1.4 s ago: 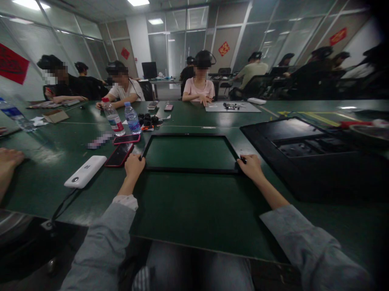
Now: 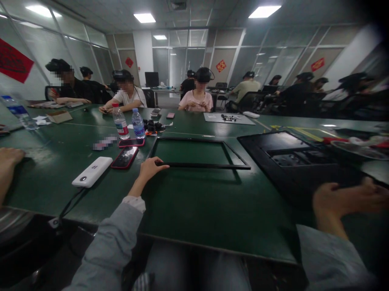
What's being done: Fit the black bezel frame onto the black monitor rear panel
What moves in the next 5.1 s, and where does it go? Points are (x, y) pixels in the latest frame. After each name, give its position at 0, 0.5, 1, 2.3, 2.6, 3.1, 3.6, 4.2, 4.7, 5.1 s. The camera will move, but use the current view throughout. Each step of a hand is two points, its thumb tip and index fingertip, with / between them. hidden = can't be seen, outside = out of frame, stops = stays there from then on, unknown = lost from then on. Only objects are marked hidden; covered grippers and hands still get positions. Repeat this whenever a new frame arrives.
black bezel frame: (196, 153) (200, 132) (194, 112) (205, 145) (202, 151) (199, 152) stops
black monitor rear panel: (295, 162) hidden hidden (203, 152) (203, 152) (199, 152) stops
left hand: (168, 166)/(161, 164) (165, 157)/(160, 157) (161, 151)/(157, 153) (172, 163)/(167, 159) (173, 164)/(168, 161) (166, 158)/(163, 162) (155, 156)/(151, 153) (153, 154)/(148, 151) (170, 160)/(170, 150) (169, 161)/(170, 154)

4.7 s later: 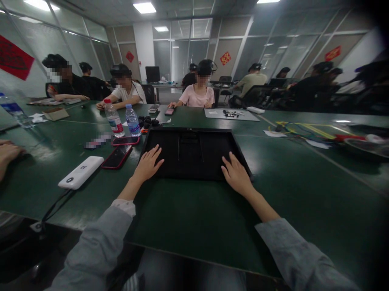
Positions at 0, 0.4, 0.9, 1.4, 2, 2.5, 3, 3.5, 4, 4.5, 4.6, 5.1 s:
right hand: (224, 166)/(225, 154) (223, 167)/(222, 157) (223, 167)/(232, 150) (223, 168)/(219, 160) (223, 168)/(219, 160) (223, 168)/(219, 160) (241, 162)/(246, 154) (240, 164)/(243, 156) (237, 164)/(243, 156) stops

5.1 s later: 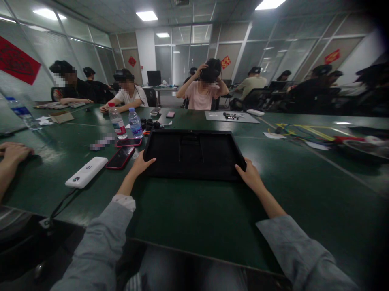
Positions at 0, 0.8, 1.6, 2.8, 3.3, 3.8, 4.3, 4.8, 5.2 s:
black bezel frame: (192, 154) (192, 153) (194, 162) hidden (316, 162) (315, 130) (207, 145) (189, 154) (189, 155)
black monitor rear panel: (192, 154) (192, 154) (195, 162) hidden (316, 163) (310, 163) stops
left hand: (155, 158)/(146, 149) (152, 156)/(146, 150) (148, 152)/(148, 152) (146, 152)/(148, 152) (147, 153)/(149, 154) (147, 154)/(149, 154) (148, 150)/(142, 145) (146, 155)/(146, 156) (147, 157)/(146, 156)
right hand: (236, 165)/(242, 157) (237, 165)/(242, 157) (244, 170)/(247, 167) unknown

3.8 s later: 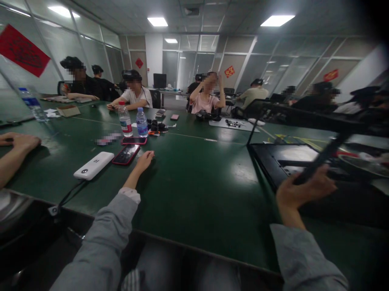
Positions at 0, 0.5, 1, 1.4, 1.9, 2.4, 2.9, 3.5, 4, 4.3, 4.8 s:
black bezel frame: (313, 141) (212, 148) (193, 156) (193, 157) (193, 157) (193, 162) stops
left hand: (153, 153)/(154, 153) (155, 149)/(149, 143) (152, 154)/(152, 155) stops
right hand: (284, 172)/(307, 162) (261, 166)/(276, 158) (238, 170)/(240, 165) (239, 171)/(240, 165) (240, 171)/(240, 166) stops

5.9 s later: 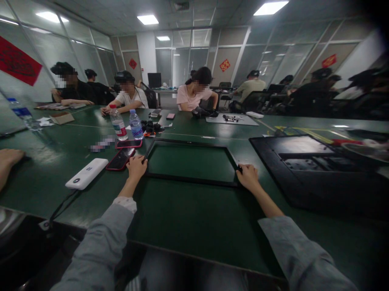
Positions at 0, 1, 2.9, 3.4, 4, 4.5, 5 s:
black bezel frame: (190, 162) (190, 163) (193, 163) (195, 156) (204, 139) (202, 145) (201, 153)
black monitor rear panel: (307, 167) (307, 167) (307, 167) (268, 162) (227, 158) (200, 153) (200, 153)
left hand: (146, 160)/(146, 157) (146, 161)/(147, 159) (161, 178)/(159, 171) (161, 171)/(157, 168) (160, 165)/(156, 162) (166, 166)/(162, 162) (168, 166)/(164, 164)
right hand: (238, 170)/(239, 165) (238, 170)/(238, 165) (326, 185)/(359, 177) unknown

